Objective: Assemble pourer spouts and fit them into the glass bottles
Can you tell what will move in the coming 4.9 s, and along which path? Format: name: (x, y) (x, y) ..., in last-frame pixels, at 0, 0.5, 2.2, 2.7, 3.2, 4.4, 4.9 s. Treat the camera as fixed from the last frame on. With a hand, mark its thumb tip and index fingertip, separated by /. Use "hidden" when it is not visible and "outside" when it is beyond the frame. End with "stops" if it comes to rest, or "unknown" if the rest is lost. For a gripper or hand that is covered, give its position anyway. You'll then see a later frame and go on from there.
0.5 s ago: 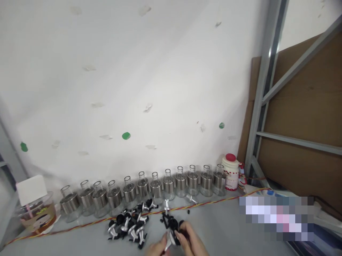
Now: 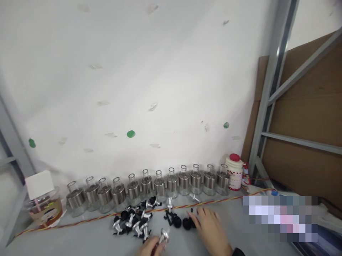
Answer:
silver pourer spout body: (175, 223) (176, 213) (181, 199) stops
silver pourer spout with black stopper: (146, 233) (146, 233) hidden (166, 254) (188, 225) hidden hidden
right hand: (188, 217)/(192, 217) (178, 216)/(174, 207) unknown

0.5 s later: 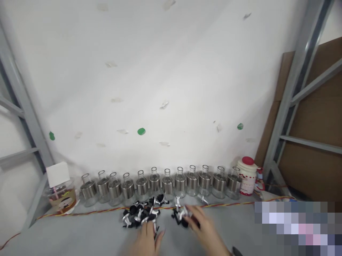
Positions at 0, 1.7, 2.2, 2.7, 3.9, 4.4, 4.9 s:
silver pourer spout body: (183, 212) (189, 198) stops
silver pourer spout with black stopper: (154, 228) hidden (175, 251) (199, 225) hidden hidden (183, 249)

